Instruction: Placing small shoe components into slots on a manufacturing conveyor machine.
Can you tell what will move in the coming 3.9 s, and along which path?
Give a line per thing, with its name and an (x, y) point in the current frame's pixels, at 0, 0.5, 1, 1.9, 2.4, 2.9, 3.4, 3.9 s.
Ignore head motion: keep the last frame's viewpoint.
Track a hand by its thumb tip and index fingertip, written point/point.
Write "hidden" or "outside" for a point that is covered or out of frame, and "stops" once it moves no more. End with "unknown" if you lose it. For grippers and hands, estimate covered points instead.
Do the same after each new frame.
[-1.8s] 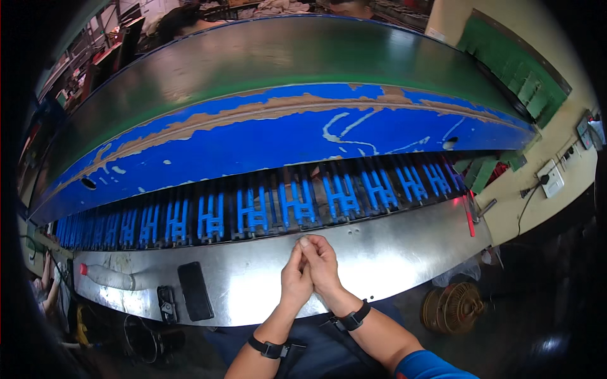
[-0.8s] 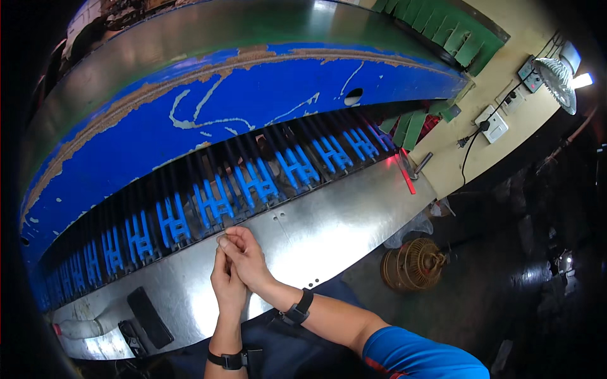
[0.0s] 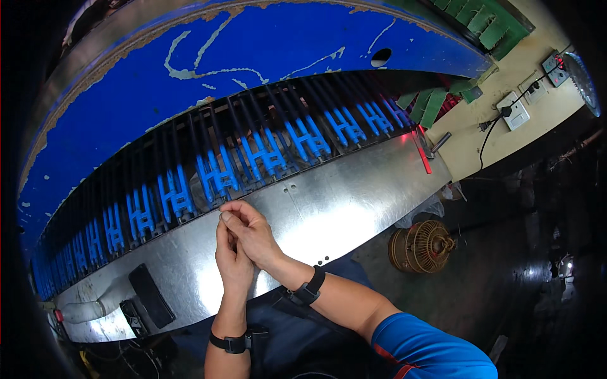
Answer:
left hand: (241, 231)/(228, 209) (244, 231)/(234, 213) (246, 233)/(243, 218) (251, 233)/(246, 222) (253, 235)/(246, 220) (253, 234)/(246, 222) (250, 233)/(245, 222) (255, 230)/(246, 217)
right hand: (225, 214)/(221, 210) (225, 213)/(222, 213) (229, 215)/(225, 217) (235, 213)/(228, 225) (234, 212)/(227, 222) (235, 211)/(228, 222) (234, 214)/(227, 224) (239, 208)/(232, 220)

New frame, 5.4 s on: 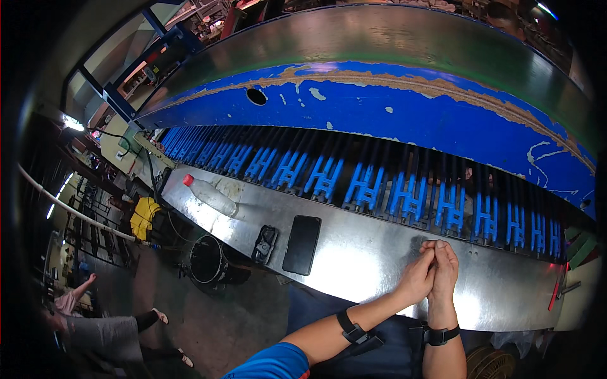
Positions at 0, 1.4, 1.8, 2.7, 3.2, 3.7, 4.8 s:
right hand: (440, 242)/(431, 246) (444, 242)/(434, 247) (445, 243)/(435, 247) (447, 244)/(438, 248) (426, 243)/(417, 244) stops

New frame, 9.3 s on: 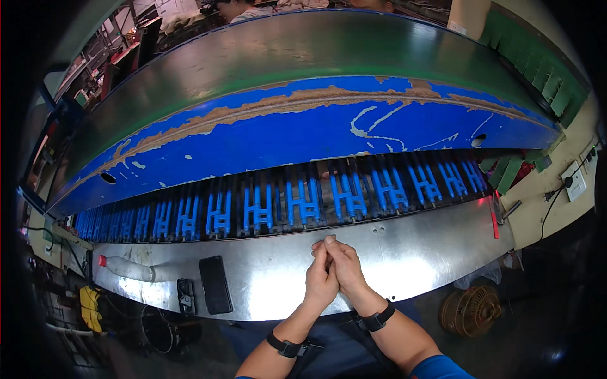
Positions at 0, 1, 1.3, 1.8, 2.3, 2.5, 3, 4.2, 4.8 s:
left hand: (334, 259)/(330, 239) (340, 259)/(336, 238) (341, 257)/(337, 236) (346, 258)/(341, 240) (344, 257)/(339, 235) (348, 255)/(341, 237) (351, 257)/(345, 235) (334, 260)/(327, 235) (331, 259)/(325, 236)
right hand: (329, 237)/(314, 250) (334, 236)/(320, 248) (334, 236)/(321, 248) (339, 237)/(325, 249) (335, 235)/(323, 249) (336, 235)/(324, 249) (339, 233)/(330, 250) (321, 235)/(313, 252) (322, 235)/(315, 252)

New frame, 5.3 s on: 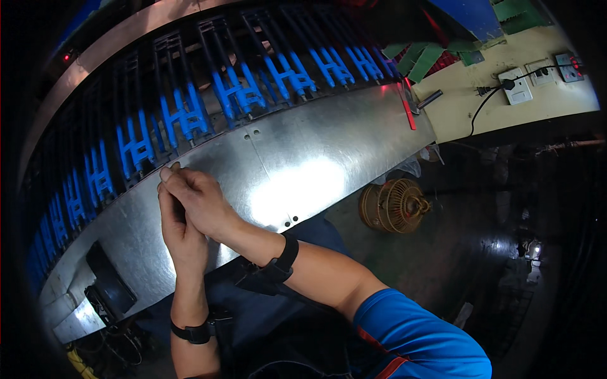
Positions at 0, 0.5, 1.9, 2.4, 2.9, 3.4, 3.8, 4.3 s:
left hand: (195, 197)/(179, 170) (192, 196)/(180, 169) (202, 190)/(181, 163) (198, 187)/(190, 165) (203, 185)/(189, 162) (209, 183)/(194, 168) (213, 183)/(196, 170) (212, 182)/(194, 163)
right hand: (165, 171)/(167, 196) (167, 166)/(172, 194) (170, 162)/(175, 189) (171, 161)/(175, 189) (173, 160)/(178, 188) stops

